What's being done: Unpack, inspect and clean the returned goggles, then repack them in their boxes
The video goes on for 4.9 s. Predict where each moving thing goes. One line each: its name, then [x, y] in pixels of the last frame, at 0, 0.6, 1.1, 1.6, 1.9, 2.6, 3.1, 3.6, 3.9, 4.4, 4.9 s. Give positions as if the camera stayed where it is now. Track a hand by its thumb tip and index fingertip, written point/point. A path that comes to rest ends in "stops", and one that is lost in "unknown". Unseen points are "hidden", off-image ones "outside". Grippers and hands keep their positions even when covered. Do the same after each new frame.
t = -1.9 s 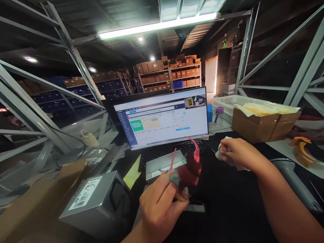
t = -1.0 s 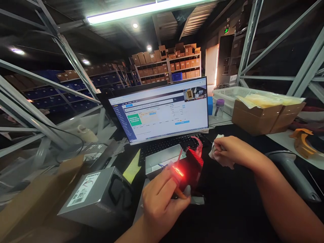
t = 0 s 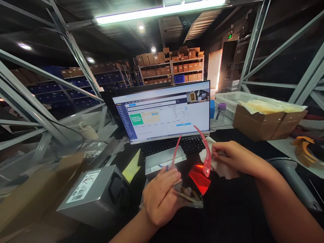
red mirrored goggles: [193, 180] [183, 166] [187, 170] [186, 166] [183, 165] [181, 159] [189, 169] [194, 183] [189, 185] [193, 195] [189, 188]
white cleaning cloth: [217, 162] [208, 162] [206, 168] [206, 177] [206, 182] [193, 180] [200, 165] [210, 171] [199, 195] [211, 194] [211, 176]
left hand: [189, 191]/[180, 191] [177, 180]/[171, 192] [180, 183]/[179, 189] [181, 182]/[181, 185] [178, 180]/[177, 186] [175, 176]/[175, 180] [179, 176]/[183, 178] [181, 183]/[185, 188] [187, 192]/[187, 199] [187, 195]/[183, 195] [177, 187]/[177, 186]
right hand: [216, 155]/[220, 159] [205, 152]/[204, 154] [211, 160]/[202, 157] [206, 175]/[208, 173] [204, 182]/[207, 182] [188, 180]/[203, 174] [200, 162]/[218, 158] [215, 171]/[218, 167] [206, 188]/[204, 185] [208, 192]/[221, 183] [204, 174]/[216, 158]

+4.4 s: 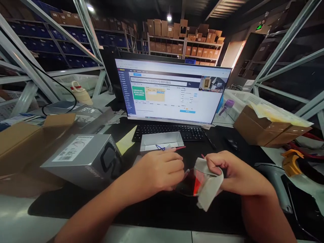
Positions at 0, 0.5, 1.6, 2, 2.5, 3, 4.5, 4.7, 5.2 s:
red mirrored goggles: [191, 182] [189, 174] [179, 144] [179, 136] [184, 147] [187, 143] [192, 152] stops
white cleaning cloth: [209, 184] [214, 168] [206, 154] [187, 148] [188, 152] [189, 152] [201, 148] stops
left hand: [185, 180]/[179, 178] [178, 170]/[176, 170] [167, 152]/[167, 160] [173, 152]/[169, 157] [184, 160]/[177, 156] [184, 159]/[178, 159] [187, 160]/[184, 156] stops
right hand: [205, 182]/[222, 176] [209, 164]/[222, 152] [205, 133]/[207, 139] [202, 147]/[192, 155] [189, 153]/[190, 154] [182, 155]/[203, 166] [201, 145]/[203, 146] [206, 138]/[203, 141] [204, 143]/[201, 142]

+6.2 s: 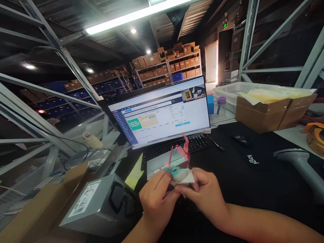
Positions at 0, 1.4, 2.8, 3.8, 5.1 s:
red mirrored goggles: [180, 161] [185, 166] [187, 176] [173, 162] [180, 165]
white cleaning cloth: [183, 177] [199, 157] [193, 161] [178, 174] [181, 173]
left hand: [175, 178]/[174, 185] [187, 184]/[177, 166] [170, 177]/[173, 165] [162, 176]/[163, 168] [177, 178]/[170, 157]
right hand: [177, 185]/[199, 194] [194, 154]/[216, 168] [197, 156]/[214, 154] [182, 174]/[187, 180] [176, 181]/[188, 187]

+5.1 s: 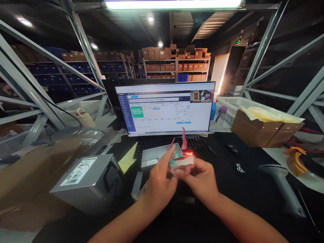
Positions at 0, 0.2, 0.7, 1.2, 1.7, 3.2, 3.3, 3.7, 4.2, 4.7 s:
red mirrored goggles: [182, 157] [185, 165] [183, 166] [180, 160] [185, 161] [178, 177] [179, 173] [184, 163] [183, 163] [185, 168]
white cleaning cloth: [183, 164] [193, 157] [189, 162] [183, 167] [183, 169] hidden hidden hidden [216, 171] [216, 171]
left hand: [176, 168]/[174, 147] [176, 173]/[179, 151] [176, 173]/[181, 152] [174, 172]/[176, 148] [173, 172]/[177, 148] [161, 176]/[183, 157] [169, 181]/[176, 145] [159, 156]/[162, 147] [157, 153]/[162, 151] [157, 165]/[164, 160]
right hand: [177, 170]/[187, 177] [189, 157]/[202, 162] [187, 160]/[199, 167] [177, 173]/[194, 184] [178, 171]/[196, 187] [192, 169]/[183, 166] [197, 163]/[189, 162] [212, 154]/[206, 160] [210, 154]/[199, 152] [201, 154]/[195, 152]

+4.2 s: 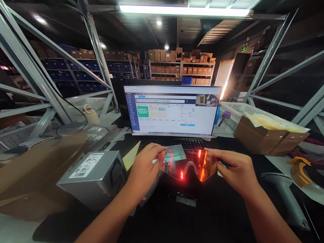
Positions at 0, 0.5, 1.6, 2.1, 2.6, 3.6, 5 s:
red mirrored goggles: [189, 164] [190, 169] [193, 166] [189, 165] [187, 169] [195, 135] [193, 144]
left hand: [164, 152]/[169, 151] [165, 164]/[172, 160] [169, 167]/[174, 167] [165, 152]/[170, 149] [173, 154]/[173, 157] [163, 160]/[162, 156] unknown
right hand: [216, 157]/[206, 155] [206, 157]/[200, 154] [199, 160]/[196, 160] [215, 158]/[206, 158] [213, 170]/[209, 173] [208, 158]/[208, 160] [212, 160]/[210, 161]

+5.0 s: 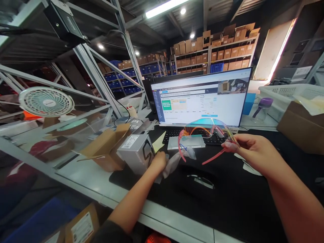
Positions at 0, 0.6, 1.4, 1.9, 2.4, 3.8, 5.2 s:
red mirrored goggles: [207, 130] [210, 113] [199, 128] [189, 156] [187, 167] [225, 128] [231, 198]
small clear plastic sleeve: hidden [173, 151] [173, 154] [168, 159] [162, 167] hidden hidden
translucent white pouch: [174, 163] [174, 163] [174, 163] [174, 163] [174, 163] [183, 135] [183, 164]
right hand: [223, 144]/[224, 147] [223, 135]/[220, 138] [209, 146]/[209, 148] [212, 165]/[210, 170] [210, 160]/[205, 167] [241, 129]/[243, 125] [253, 221]/[253, 216]

